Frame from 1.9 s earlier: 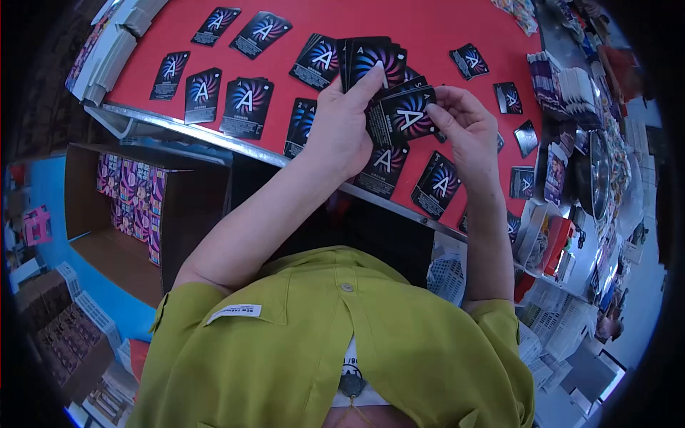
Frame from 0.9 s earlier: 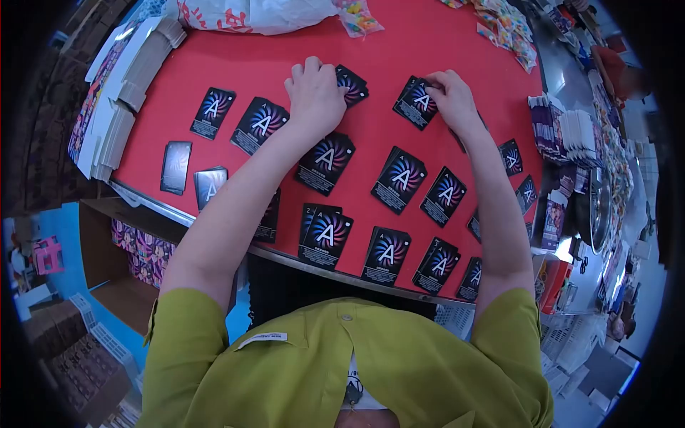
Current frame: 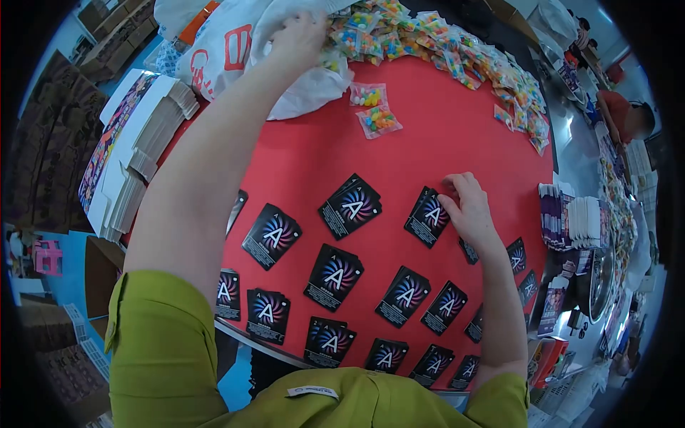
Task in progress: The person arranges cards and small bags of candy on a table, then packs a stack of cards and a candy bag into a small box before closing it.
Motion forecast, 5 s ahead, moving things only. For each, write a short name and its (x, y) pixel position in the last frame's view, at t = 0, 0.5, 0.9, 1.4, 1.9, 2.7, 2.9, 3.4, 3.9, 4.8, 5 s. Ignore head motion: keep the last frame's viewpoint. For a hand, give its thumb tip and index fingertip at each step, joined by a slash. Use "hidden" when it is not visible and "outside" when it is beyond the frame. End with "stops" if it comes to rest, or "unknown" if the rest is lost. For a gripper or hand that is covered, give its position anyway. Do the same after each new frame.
white sack with red print: (262, 53) (266, 48) (266, 48) (262, 46) (259, 42) (252, 78) (251, 88) (270, 130) stops
bunch of candy bags: hidden hidden hidden (326, 55) (287, 86) (264, 75) (274, 78) (360, 147) (410, 269) (334, 322) (335, 328)
small candy bag: hidden hidden hidden hidden hidden hidden hidden (422, 136) (422, 136) (400, 184) (416, 182)
left hand: (317, 53)/(313, 16) (379, 52)/(390, 24) (359, 65)/(364, 57) (312, 60)/(312, 41) (280, 94)/(277, 65) (277, 85)/(266, 65) (284, 88)/(272, 67) (352, 112)/(361, 96) (422, 238)/(423, 231) (326, 315)/(347, 273) (326, 325)/(346, 284)
right hand: (445, 198)/(448, 182) (444, 202)/(449, 183) (440, 197)/(444, 182) (427, 149)/(434, 139) (282, 89)/(279, 53) (306, 78)/(313, 63) (365, 84)/(370, 66) (458, 158)/(455, 142) (410, 263)/(419, 229) (414, 205)/(413, 193) (435, 205)/(433, 199)

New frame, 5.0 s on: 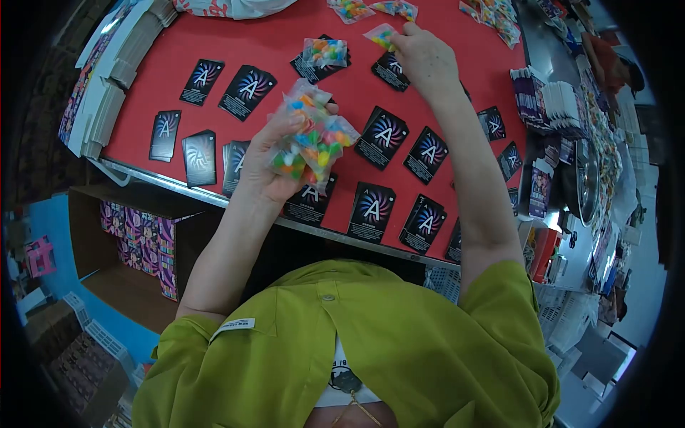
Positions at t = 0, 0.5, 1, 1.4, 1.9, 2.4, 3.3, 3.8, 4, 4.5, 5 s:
bunch of candy bags: (310, 136) (350, 149) (367, 160) (402, 159) (436, 184) (442, 190) (458, 186) (456, 186) (454, 192) (451, 187) (463, 206)
small candy bag: (382, 36) (396, 61) stops
small candy bag: hidden hidden hidden hidden hidden hidden hidden (469, 178) (505, 190) (511, 203) (511, 203)
small candy bag: hidden hidden hidden hidden hidden hidden hidden hidden hidden (462, 212) (498, 247)
left hand: (300, 117)/(319, 96) (348, 134)/(359, 110) (366, 142)/(375, 118) (403, 136)/(407, 121) (446, 162)/(450, 158) (451, 166)/(462, 164) (470, 178)/(468, 167) (470, 176)/(469, 167) (470, 170)/(469, 167) (449, 159)/(468, 163) (477, 192)/(485, 188)
right hand: (401, 48)/(398, 45) (444, 55)/(454, 58) (453, 83)/(457, 75) (473, 103)/(486, 94) (451, 152)/(450, 135) (479, 160)/(488, 153) (521, 174)/(522, 162) (482, 183)/(480, 167) (515, 195)/(523, 182) (466, 228)/(479, 207) (501, 259)/(506, 254)

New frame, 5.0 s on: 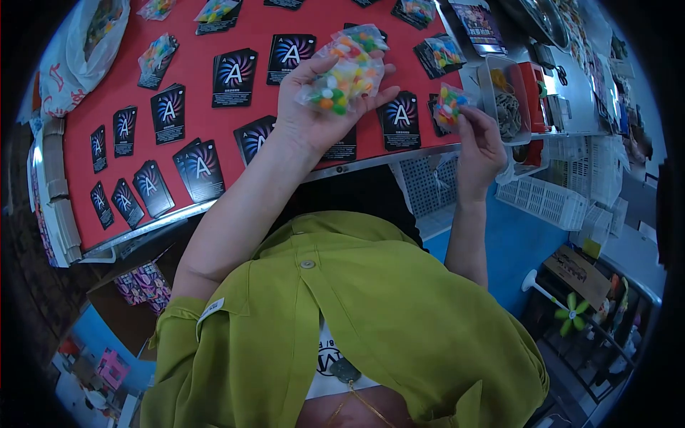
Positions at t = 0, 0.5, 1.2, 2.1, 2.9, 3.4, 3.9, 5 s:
bunch of candy bags: (342, 80) (362, 102) (320, 90) (274, 57) hidden hidden hidden hidden
small candy bag: hidden hidden hidden hidden outside outside outside (238, 69)
small candy bag, mostly yellow: hidden (382, 94) (407, 116) stops
small candy bag, mostly orange: hidden hidden (325, 71) (272, 48) (280, 46) stops
small candy bag, mostly blue: hidden hidden (317, 116) (282, 66) (251, 156) (258, 159) stops
left hand: (333, 53)/(366, 45) (362, 83)/(374, 71) (303, 67)/(326, 56) (238, 27)/(242, 3) (174, 15)/outside outside unknown
right hand: (461, 118)/(464, 109) (382, 113)/(386, 87) (320, 144)/(318, 109) (296, 86)/(284, 50) (274, 161)/(260, 152) (242, 20)/(241, 5) outside (183, 124)/(169, 101)

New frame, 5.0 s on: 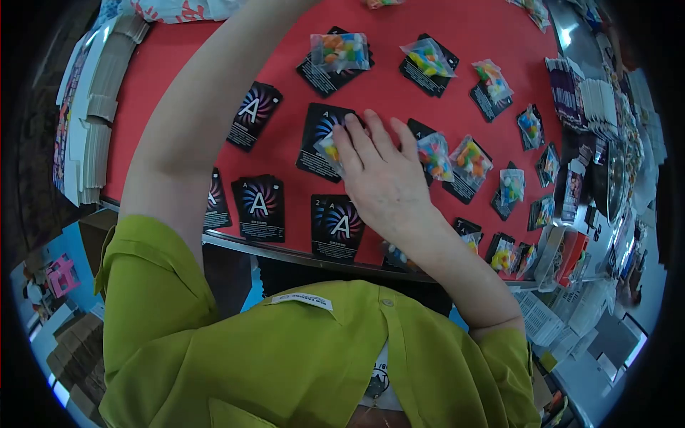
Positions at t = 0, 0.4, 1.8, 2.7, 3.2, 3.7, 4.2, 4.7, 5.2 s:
small candy bag: hidden hidden hidden (181, 69) (161, 169) stops
small candy bag: hidden hidden hidden (151, 96) (143, 180) (204, 186) (202, 190) stops
small candy bag: hidden hidden hidden hidden hidden hidden hidden (225, 28) (180, 114)
left hand: (328, 48)/(339, 21) (320, 247)/(326, 221) (276, 228)/(233, 195) (151, 76)/(158, 60) (149, 174)/(146, 167) (203, 211)/(179, 185) (208, 213)/(197, 197) (204, 214)/(188, 195) (201, 212)/(186, 188)
right hand: (348, 170)/(347, 133) (352, 161)/(352, 106) outside (198, 17)/(187, 16) outside outside outside (208, 39)/(200, 29) (176, 145)/(169, 98)

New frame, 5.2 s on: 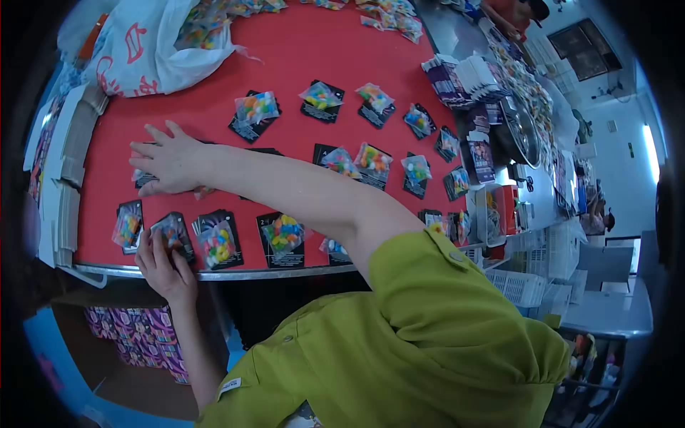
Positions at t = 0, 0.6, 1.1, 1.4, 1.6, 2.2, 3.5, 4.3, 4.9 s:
small purple printed box: (482, 157) (482, 157) (487, 152) (492, 162) (442, 201) (356, 293) (353, 221) (364, 225) (360, 231)
left hand: (169, 251)/(156, 229) (178, 241)/(162, 226) (370, 198)/(388, 174) (441, 214)/(419, 168) (466, 219)/(412, 165) (350, 275)/(351, 258) (332, 209)/(337, 187) (352, 225)/(358, 200) (355, 222)/(354, 207)
right hand: (146, 192)/(136, 156) (496, 161)/(501, 157) (480, 161)/(480, 161) (499, 151)/(501, 150) (439, 245)/(447, 215) (385, 252)/(368, 229) (371, 211)/(360, 186) (374, 220)/(372, 202) (374, 216)/(366, 205)

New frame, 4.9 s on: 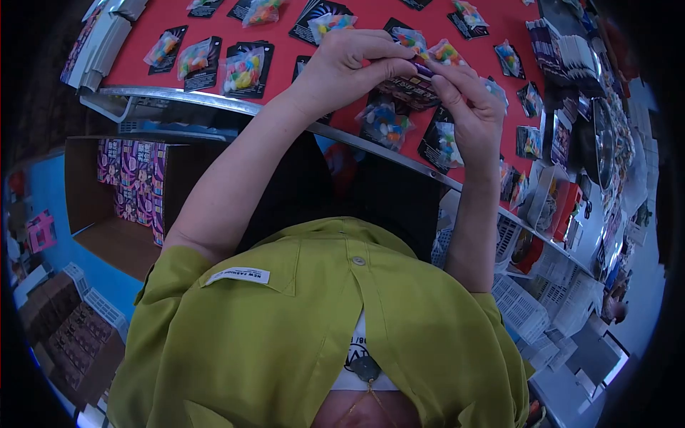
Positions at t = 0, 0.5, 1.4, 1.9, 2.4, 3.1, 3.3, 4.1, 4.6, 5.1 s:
small candy bag, mostly blue: (385, 124) (385, 124) (385, 114) (379, 116) (390, 97) (412, 60) (406, 73) hidden hidden hidden
small purple printed box: (412, 83) (410, 81) (324, 106) (306, 105) (302, 127) (361, 151) (368, 131) (415, 118) (418, 121) (424, 125)
stack of black playing cards: (383, 126) (383, 126) (388, 109) (384, 110) (405, 92) (419, 64) (421, 73) hidden hidden hidden
left hand: (410, 73)/(413, 59) (392, 79)/(411, 52) (319, 95)/(341, 81) (312, 104)/(329, 79) (307, 136)/(327, 112) (370, 154)/(393, 136) (378, 141)/(398, 117) (397, 96)/(416, 89) (394, 102)/(422, 90) (408, 114)/(435, 102)
right hand: (435, 82)/(429, 65) (428, 88)/(429, 65) (388, 125)/(401, 104) (391, 125)/(403, 105) (392, 115)/(402, 87) (427, 63)/(434, 39) (412, 86)/(417, 56) (427, 128)/(433, 107) (466, 130)/(457, 98) (448, 134)/(451, 117)

